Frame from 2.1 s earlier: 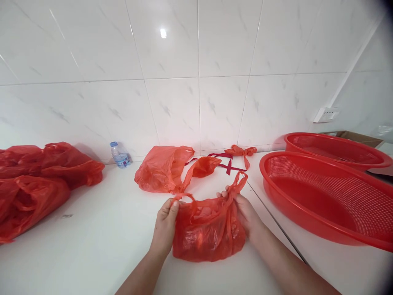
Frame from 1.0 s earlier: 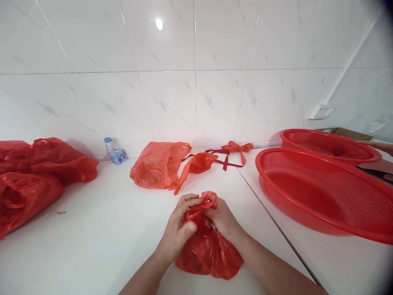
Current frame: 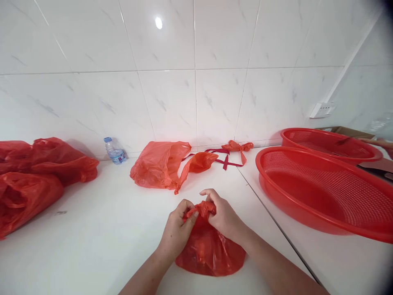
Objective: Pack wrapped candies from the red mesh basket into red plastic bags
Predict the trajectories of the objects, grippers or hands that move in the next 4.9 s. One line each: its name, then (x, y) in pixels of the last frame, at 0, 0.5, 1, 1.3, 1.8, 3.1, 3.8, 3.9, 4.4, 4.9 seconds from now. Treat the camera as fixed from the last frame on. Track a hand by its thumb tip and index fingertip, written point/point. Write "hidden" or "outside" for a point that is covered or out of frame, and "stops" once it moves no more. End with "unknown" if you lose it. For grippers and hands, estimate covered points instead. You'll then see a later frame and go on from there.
red plastic bag of candies: (209, 244) (212, 241) (221, 221) (225, 229) (174, 240) (71, 231) stops
red plastic bag with loop handles: (199, 163) (199, 163) (199, 163) (199, 163) (199, 163) (214, 157) (218, 164) (223, 169) (219, 196) (213, 195)
left hand: (196, 211)/(195, 218) (197, 216)/(201, 219) (209, 241)/(215, 249) (220, 250)/(216, 219) (165, 234)/(174, 223) (197, 190)/(203, 185) (198, 194)/(204, 187) (202, 194)/(211, 190) (201, 202)/(186, 186) (188, 203)/(192, 202)
right hand: (209, 215)/(200, 198) (212, 201)/(204, 196) (231, 185)/(225, 182) (221, 192)/(216, 192) (208, 200)/(205, 198) (207, 197)/(204, 197) (207, 193)/(205, 191) (216, 183)/(215, 178) (221, 194)/(214, 190) (216, 193)/(213, 199)

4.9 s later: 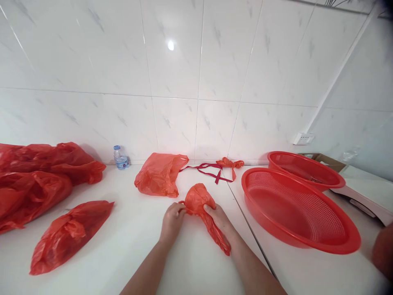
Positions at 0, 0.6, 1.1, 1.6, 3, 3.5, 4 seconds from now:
red plastic bag with loop handles: (201, 205) (195, 207) (193, 203) (192, 215) (197, 211) (191, 212) (200, 214)
left hand: (181, 210)/(185, 210) (156, 203)/(156, 203) (163, 199)/(168, 198) (180, 210)/(179, 209) (175, 205)/(175, 203) (201, 241)/(211, 237) (180, 211)/(179, 202)
right hand: (205, 204)/(202, 209) (217, 199)/(214, 204) (206, 208)/(207, 192) (206, 210)/(209, 212) (206, 210)/(204, 208) (208, 214)/(206, 206) (224, 215)/(213, 209)

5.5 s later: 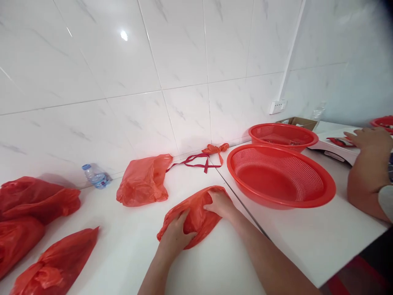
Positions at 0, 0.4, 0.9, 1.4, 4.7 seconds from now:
red plastic bag with loop handles: (195, 215) (190, 210) (203, 217) (187, 214) (190, 219)
red mesh basket: (282, 137) (282, 137) (282, 137) (282, 137) (222, 170)
left hand: (191, 233)/(187, 210) (206, 231)/(209, 223) (218, 244)/(221, 248) (200, 224)/(197, 211) unknown
right hand: (205, 207)/(206, 196) (205, 203)/(205, 200) (212, 196)/(213, 199) (200, 204)/(198, 195) (241, 188)/(231, 189)

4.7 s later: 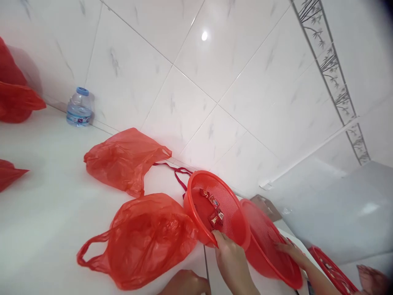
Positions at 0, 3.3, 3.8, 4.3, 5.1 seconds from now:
red plastic bag with loop handles: (149, 239) (156, 229) (157, 231) (156, 232) (159, 229)
red mesh basket: (217, 211) (250, 278) stops
handful of wrapped candies: (217, 218) hidden hidden (226, 250) (157, 227)

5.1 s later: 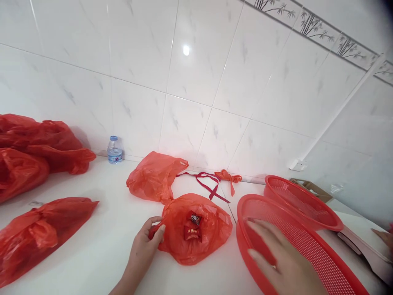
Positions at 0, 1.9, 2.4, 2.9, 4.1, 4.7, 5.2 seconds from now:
red plastic bag with loop handles: (195, 228) (189, 225) (191, 225) (192, 224) (189, 223) stops
handful of red wrapped candies: hidden hidden hidden (259, 228) (187, 218) stops
white and brown wrapped candies: (287, 270) (287, 270) (287, 270) (287, 270) (287, 270) (281, 236) (276, 213)
left hand: (165, 224)/(163, 221) (164, 215)/(165, 205) (161, 214)/(164, 205) (162, 217)/(165, 207) (160, 237)/(153, 218) (121, 261)/(123, 244) (121, 266)/(126, 250)

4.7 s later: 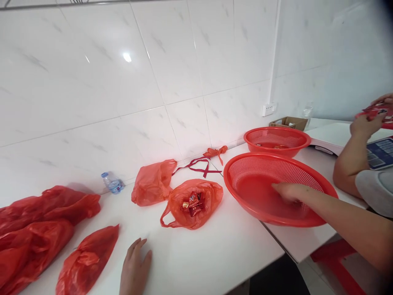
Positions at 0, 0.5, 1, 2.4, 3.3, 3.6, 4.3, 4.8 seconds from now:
red plastic bag with loop handles: (193, 204) (193, 204) (193, 204) (194, 202) (184, 209) (186, 211) (190, 205) (187, 211)
white and brown wrapped candies: (269, 174) (259, 160) (195, 198) hidden hidden hidden hidden hidden
left hand: (149, 251)/(147, 241) (151, 253)/(151, 243) (150, 253)/(150, 245) (163, 198)/(167, 201) (151, 217)/(142, 207) (172, 217)/(165, 202) (169, 199)/(177, 197) (170, 200)/(181, 192)

